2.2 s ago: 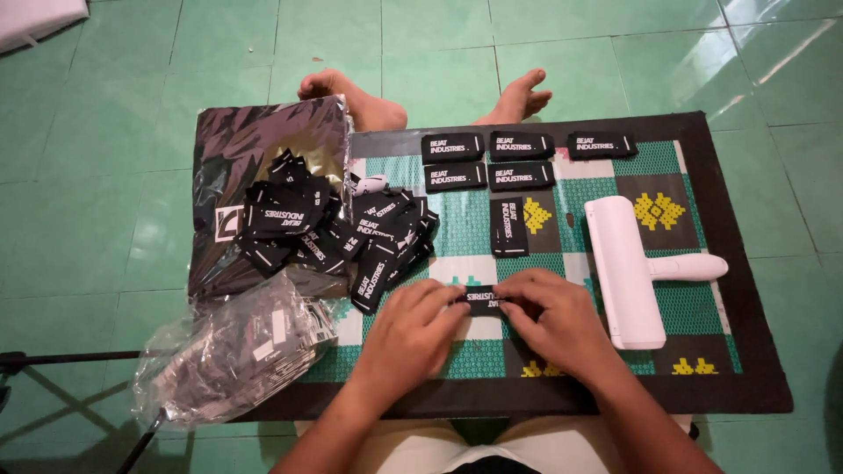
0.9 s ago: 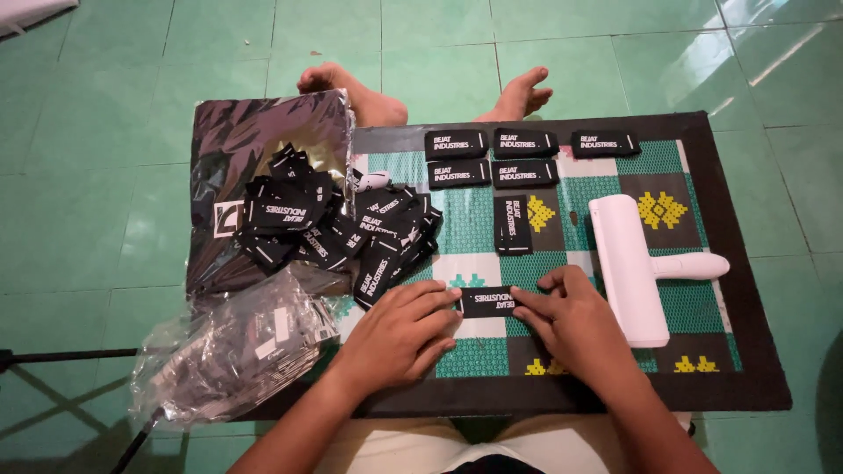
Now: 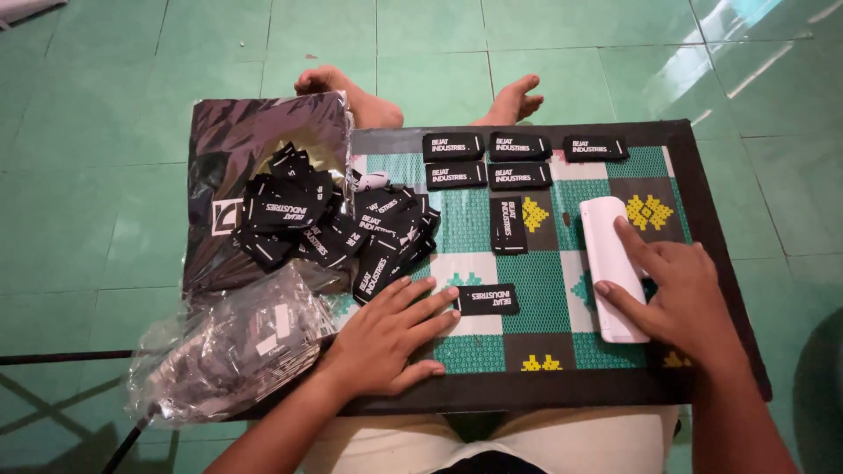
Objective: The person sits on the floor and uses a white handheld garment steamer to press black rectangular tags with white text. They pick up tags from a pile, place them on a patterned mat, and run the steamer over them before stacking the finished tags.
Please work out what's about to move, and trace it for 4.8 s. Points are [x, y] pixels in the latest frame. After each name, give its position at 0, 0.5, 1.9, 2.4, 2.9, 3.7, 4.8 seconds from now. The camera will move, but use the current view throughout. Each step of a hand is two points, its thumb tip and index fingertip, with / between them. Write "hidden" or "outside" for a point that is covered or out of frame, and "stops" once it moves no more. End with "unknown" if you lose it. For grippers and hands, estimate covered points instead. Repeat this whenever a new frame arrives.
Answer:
white T-shaped handheld steamer: [615, 269] [512, 335] [527, 334] [567, 327] [519, 326] [518, 328] [573, 332]
right hand: [606, 286]/[619, 219] [499, 354]/[505, 284] [500, 341]/[508, 277] [550, 333]/[562, 272] [495, 339]/[497, 272] [494, 338]/[500, 264] [550, 341]/[560, 272]

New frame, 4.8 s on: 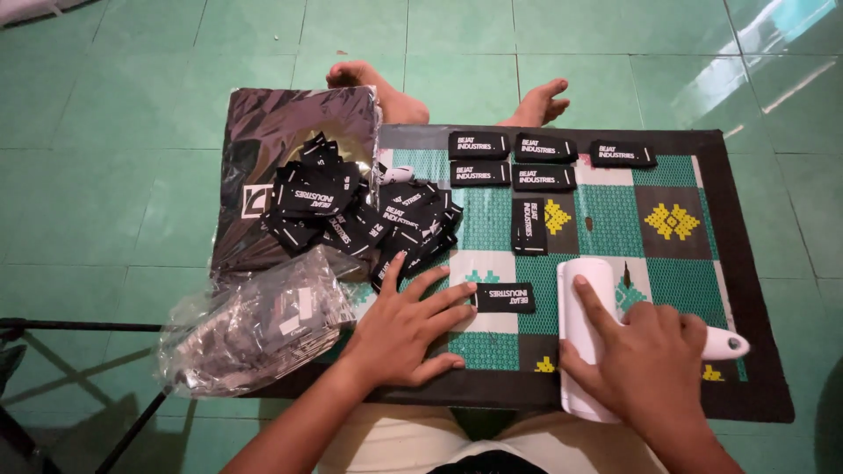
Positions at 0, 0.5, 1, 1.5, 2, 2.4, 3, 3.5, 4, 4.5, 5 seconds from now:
white T-shaped handheld steamer: [590, 338] [515, 331] [559, 337] [582, 333] [538, 330] [580, 332] [522, 322] [577, 325] [533, 325] [549, 322] [646, 297]
right hand: [566, 346]/[580, 278] [497, 336]/[495, 276] [535, 339]/[541, 276] [559, 338]/[574, 267] [514, 336]/[514, 273] [556, 335]/[564, 274] [498, 328]/[494, 267] [554, 325]/[559, 267] [507, 335]/[514, 263] [527, 326]/[530, 267] [644, 321]/[659, 236]

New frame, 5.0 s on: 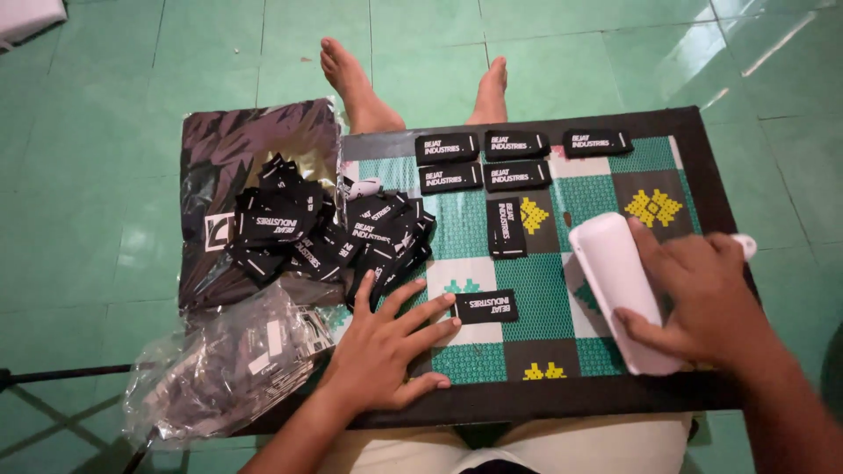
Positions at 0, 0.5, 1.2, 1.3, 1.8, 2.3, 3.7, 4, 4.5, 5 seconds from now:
white T-shaped handheld steamer: [627, 291] [626, 263] stops
black tags with white text: [485, 307] [485, 307] [485, 307] [476, 305] [478, 305] [478, 303] [477, 229] [480, 243] [476, 265] [478, 261]
left hand: [452, 380]/[457, 325] [452, 381]/[457, 324] [452, 381]/[456, 321] [451, 382]/[455, 319] [451, 379]/[454, 320] [452, 379]/[455, 321] [472, 237]/[481, 231] [472, 252]/[474, 249] stops
right hand: [628, 315]/[635, 226] [629, 274]/[600, 210] [497, 312]/[508, 300] [499, 314]/[506, 293] [500, 318]/[505, 297] [504, 318]/[483, 282] [515, 228]/[514, 224] [505, 252]/[504, 244] [497, 267]/[491, 252] [498, 264]/[495, 233]

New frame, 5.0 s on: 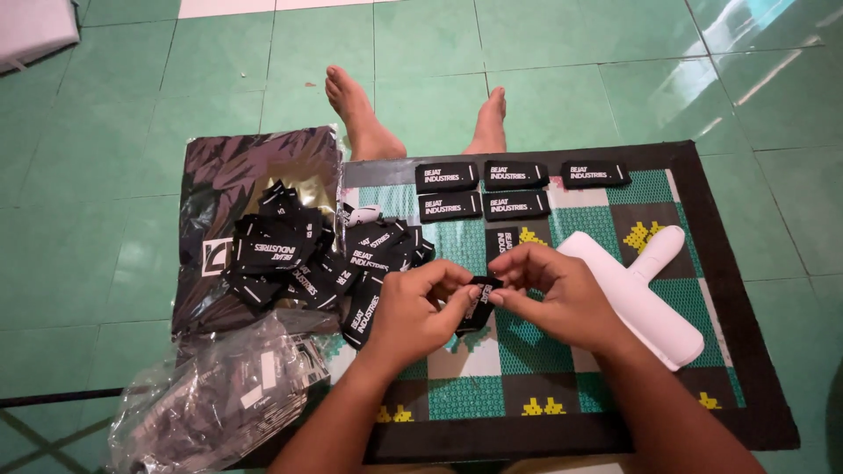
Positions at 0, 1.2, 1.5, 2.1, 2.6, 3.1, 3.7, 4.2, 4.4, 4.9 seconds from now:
black tags with white text: [477, 303] [467, 265] [470, 264] [470, 269] [474, 266] stops
left hand: [470, 293]/[473, 286] [444, 254]/[441, 252] [444, 257]/[442, 248] [451, 260]/[448, 238] [450, 258]/[451, 243] [456, 264]/[455, 244] [450, 262]/[455, 250] stops
right hand: [497, 299]/[494, 267] [485, 288]/[483, 280] [491, 284]/[492, 270] [501, 278]/[496, 265] [501, 272]/[499, 263] [504, 272]/[500, 266] [505, 272]/[501, 266] [504, 268]/[503, 243] [506, 263]/[502, 242] [511, 261]/[502, 249]

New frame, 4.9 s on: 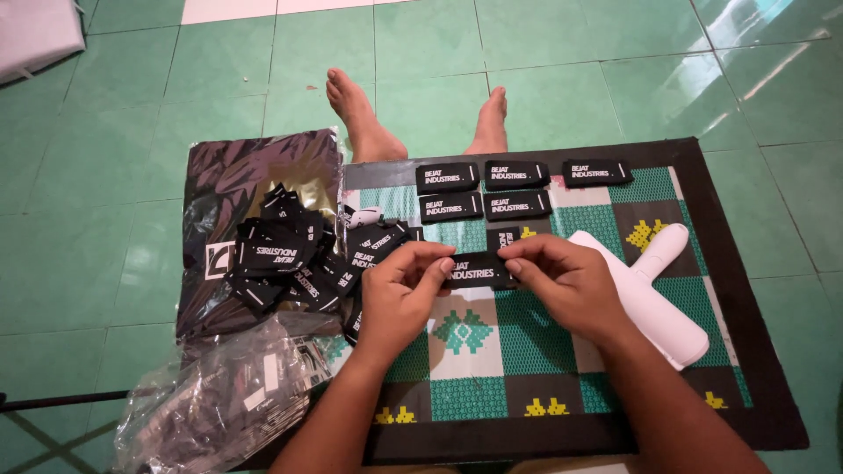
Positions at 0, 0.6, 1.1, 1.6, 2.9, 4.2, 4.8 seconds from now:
black tags with white text: [478, 270] [479, 267] [484, 273] [484, 273] [486, 270] [494, 348] [487, 347]
left hand: [446, 260]/[453, 251] [445, 260]/[451, 250] [454, 263]/[460, 254] [453, 263]/[462, 254] [454, 271]/[461, 255] [475, 360]/[474, 343] [474, 357]/[473, 344]
right hand: [511, 261]/[501, 249] [514, 268]/[506, 245] [515, 270]/[526, 238] [515, 263]/[516, 241] [525, 284]/[517, 250] [525, 357]/[514, 329] [499, 358]/[497, 343]

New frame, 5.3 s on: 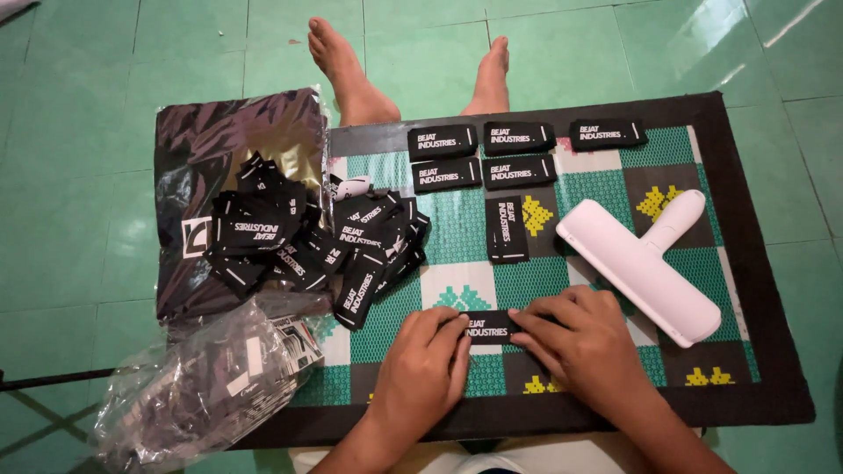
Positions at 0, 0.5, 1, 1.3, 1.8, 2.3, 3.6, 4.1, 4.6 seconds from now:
small stack of black tags with white text: [506, 229] [506, 229] [506, 229] [506, 229] [506, 229] [510, 240] [510, 273] [507, 279] [470, 253]
left hand: [469, 338]/[467, 317] [531, 401]/[490, 323] [519, 401]/[477, 317] [519, 400]/[478, 317] [515, 380]/[477, 316] [507, 268]/[506, 233] [488, 259]/[501, 234] [509, 272]/[500, 252] [469, 260]/[456, 231]
right hand: [513, 335]/[511, 317] [512, 334]/[509, 316] [520, 338]/[517, 315] [521, 339]/[517, 315] [534, 350]/[527, 318] [563, 368]/[558, 357] [566, 370]/[562, 358] [565, 351]/[573, 314] [505, 252]/[504, 212]

